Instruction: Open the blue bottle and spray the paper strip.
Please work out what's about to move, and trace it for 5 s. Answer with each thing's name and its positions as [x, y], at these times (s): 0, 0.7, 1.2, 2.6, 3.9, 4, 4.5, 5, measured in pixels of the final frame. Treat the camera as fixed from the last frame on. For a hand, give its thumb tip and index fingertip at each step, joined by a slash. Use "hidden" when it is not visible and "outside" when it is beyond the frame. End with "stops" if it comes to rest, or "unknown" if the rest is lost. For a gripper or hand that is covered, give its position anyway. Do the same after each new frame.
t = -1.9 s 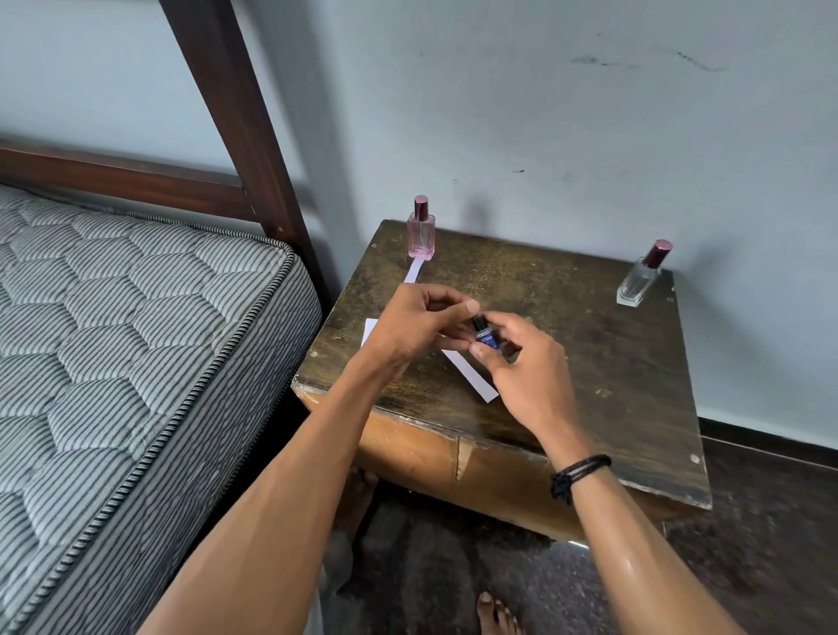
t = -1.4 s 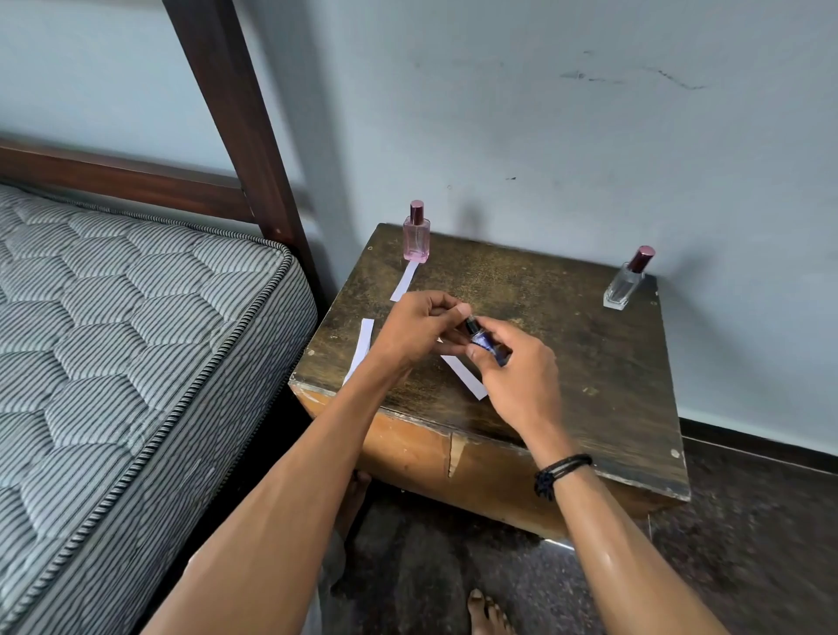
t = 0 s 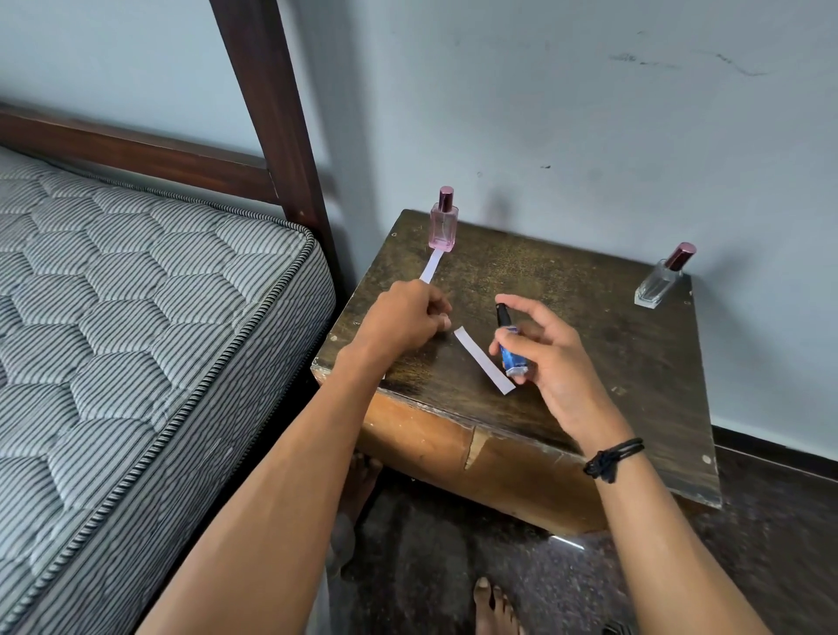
small blue spray bottle: [511, 346] [515, 352] [506, 356] [501, 354] [503, 356] [503, 356] [529, 334] [529, 322]
white paper strip: [484, 360] [485, 367] [475, 355] [478, 334] [481, 338] [481, 337] [479, 352] [490, 341]
left hand: [447, 323]/[449, 313] [465, 325]/[459, 326] [461, 310]/[461, 310] [466, 311]/[469, 310] [469, 314]/[470, 313] [468, 313]/[471, 313] [461, 310]/[463, 308] [470, 301]/[476, 299]
right hand: [496, 335]/[496, 299] [496, 348]/[488, 325] [490, 353]/[479, 336] [482, 347]/[488, 332] [471, 352]/[491, 337] [468, 354]/[490, 336] [505, 323]/[506, 305] [524, 311]/[514, 295]

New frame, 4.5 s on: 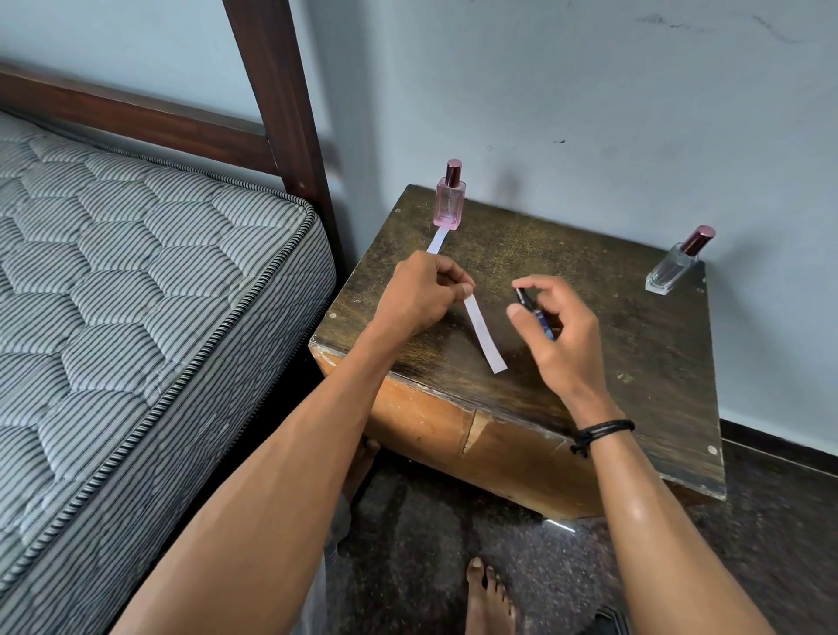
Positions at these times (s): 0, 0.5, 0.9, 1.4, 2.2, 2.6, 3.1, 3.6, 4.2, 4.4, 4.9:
small blue spray bottle: [537, 317] [537, 304] [532, 308] [527, 308] [523, 306] stops
white paper strip: [483, 334] [495, 323] [491, 325] [483, 331] [485, 328] [487, 312] [485, 312] [482, 314] [487, 334] stops
left hand: [466, 290]/[469, 288] [476, 281]/[482, 279] [471, 283]/[477, 278] [469, 281]/[471, 280] [470, 282]/[473, 281] [477, 266]/[482, 256] [480, 264]/[489, 253] [479, 265]/[486, 256] [471, 288]/[475, 282] [466, 281]/[470, 275] [448, 303]/[456, 292]
right hand: [512, 305]/[514, 286] [532, 292]/[523, 275] [533, 296]/[520, 278] [529, 299]/[515, 281] [526, 298]/[513, 280] stops

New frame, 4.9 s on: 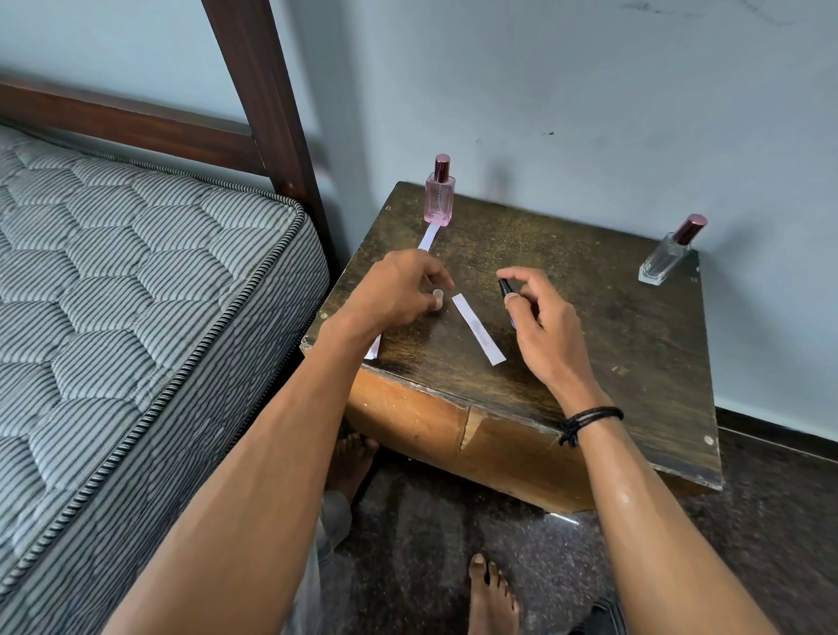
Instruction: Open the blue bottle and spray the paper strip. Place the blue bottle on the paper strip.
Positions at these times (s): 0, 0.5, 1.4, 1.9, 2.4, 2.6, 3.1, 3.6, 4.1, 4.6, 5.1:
small blue spray bottle: [511, 300] [503, 312] [494, 303] [496, 303] [500, 303] [502, 291] [426, 275] [425, 285] stops
small clear bottle cap: [437, 299] [471, 273] [476, 286] [478, 289] [483, 294] [484, 277] [430, 246] [428, 260] stops
white paper strip: [478, 329] [478, 329] [478, 329] [478, 329] [478, 329] [478, 329] [478, 329] [478, 329] [478, 329] [481, 332] [499, 312]
left hand: [439, 300]/[448, 288] [470, 279]/[467, 267] [481, 298]/[479, 279] [482, 304]/[479, 286] [483, 305]/[485, 287] [486, 291]/[488, 269] [430, 264]/[435, 236] [429, 279]/[438, 254] [424, 271]/[429, 243] [407, 231]/[405, 216] [495, 233]/[494, 236]
right hand: [514, 292]/[500, 272] [499, 299]/[485, 272] [483, 309]/[499, 280] [486, 311]/[500, 291] [491, 311]/[506, 297] [488, 301]/[510, 286] [498, 296]/[497, 293] [478, 289]/[475, 287] [460, 297]/[454, 291] [471, 299]/[468, 298] [516, 276]/[513, 276]

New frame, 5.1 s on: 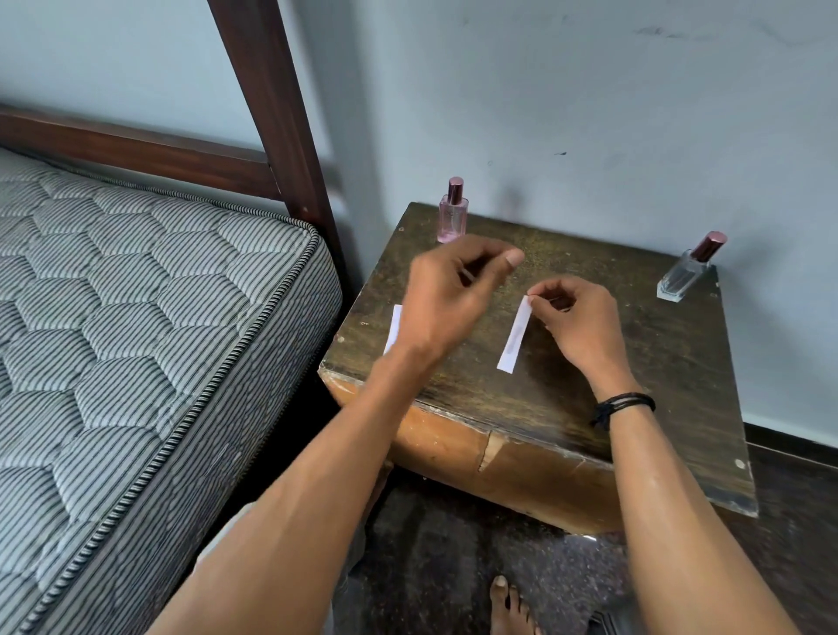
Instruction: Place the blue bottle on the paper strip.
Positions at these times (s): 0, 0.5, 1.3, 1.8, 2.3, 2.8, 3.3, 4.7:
white paper strip: [516, 334] [551, 315] [555, 289] stops
left hand: [512, 258]/[511, 260] [530, 319]/[536, 316] [541, 340]/[535, 309] [554, 346]/[539, 306] [561, 348]/[539, 311] [561, 349]/[538, 311] [560, 347]/[534, 307] [404, 315]/[413, 290]
right hand: [532, 296]/[528, 296] [567, 285]/[566, 281] [566, 263]/[559, 258] [561, 264]/[556, 259] [560, 260]/[554, 256] [555, 260]/[555, 257] [552, 260]/[553, 257] [448, 320]/[457, 293]

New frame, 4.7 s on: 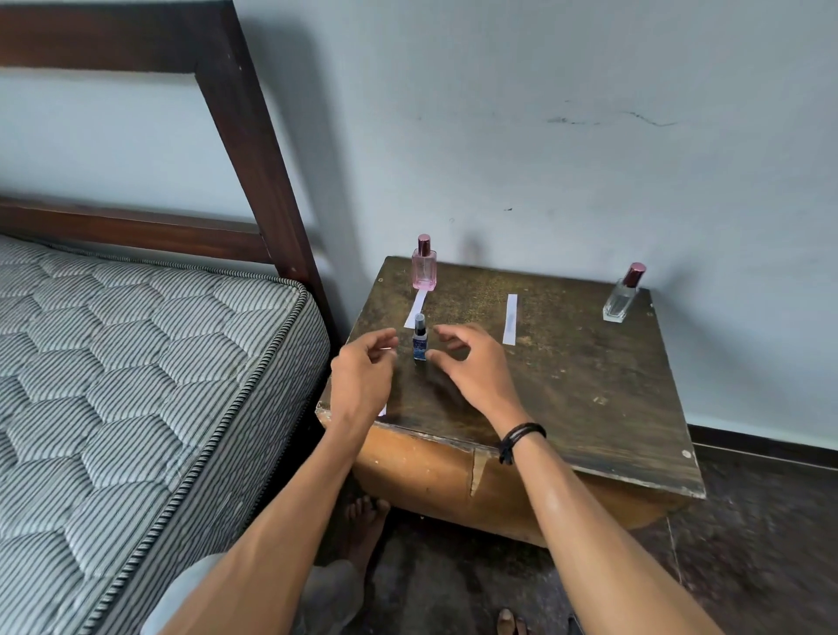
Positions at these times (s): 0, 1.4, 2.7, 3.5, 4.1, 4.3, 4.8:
small blue spray bottle: [419, 343] [511, 287] stops
small clear bottle cap: [420, 322] [515, 265] stops
stack of white paper strips: [384, 410] [384, 410] [384, 410] [384, 410] [384, 410] [384, 410] [377, 381]
left hand: [389, 354]/[395, 331] [487, 333]/[498, 290] [503, 332]/[504, 286] [432, 316]/[427, 276] [348, 371]/[350, 347] [356, 384]/[360, 350] [366, 393]/[372, 351]
right hand: [428, 355]/[434, 330] [513, 297]/[511, 282] [520, 295]/[517, 279] [547, 304]/[540, 288] [388, 390]/[388, 377] [377, 397]/[383, 370] [377, 393]/[380, 379]

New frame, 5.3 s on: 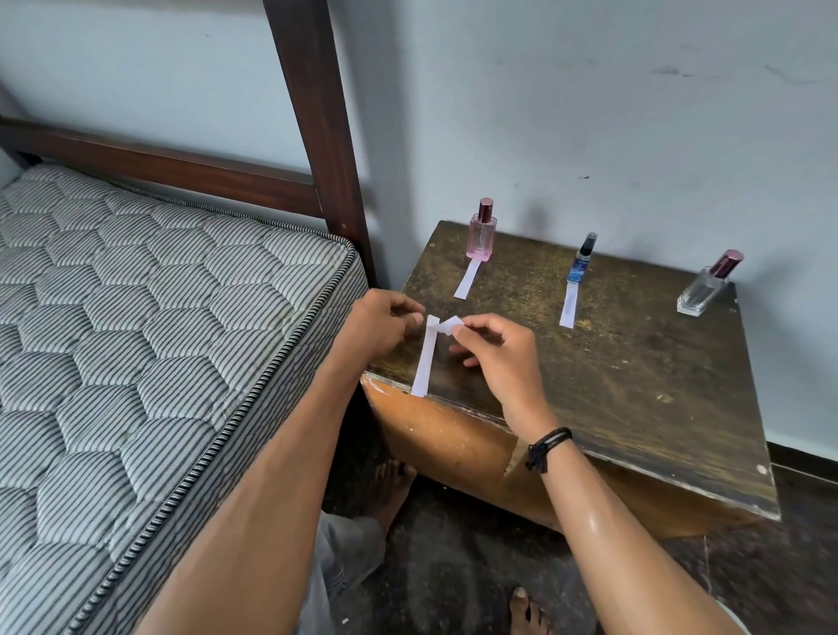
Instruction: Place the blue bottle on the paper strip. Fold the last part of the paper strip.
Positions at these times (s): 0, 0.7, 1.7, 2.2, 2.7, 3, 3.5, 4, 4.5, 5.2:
stack of white paper strips: [426, 356] [424, 357] [410, 356] [388, 331] [426, 343] [431, 349] [460, 342] stops
white paper strip: [449, 325] [455, 305] [475, 327] [553, 299] [550, 310] [573, 345] [571, 385] stops
left hand: [416, 320]/[421, 315] [437, 328]/[442, 314] [439, 336]/[440, 324] [399, 314]/[403, 296] [432, 316]/[435, 310] [435, 315]/[431, 310] [530, 363]/[537, 342] [540, 367]/[543, 348] [508, 331]/[539, 337] [512, 325]/[532, 330]
right hand: [457, 328]/[455, 325] [468, 318]/[469, 295] [489, 321]/[485, 313] [564, 306]/[572, 286] [562, 318]/[569, 301] [583, 348]/[580, 341] [602, 378]/[596, 375] [660, 336]/[664, 326] [686, 289]/[731, 277] [681, 290]/[708, 276]

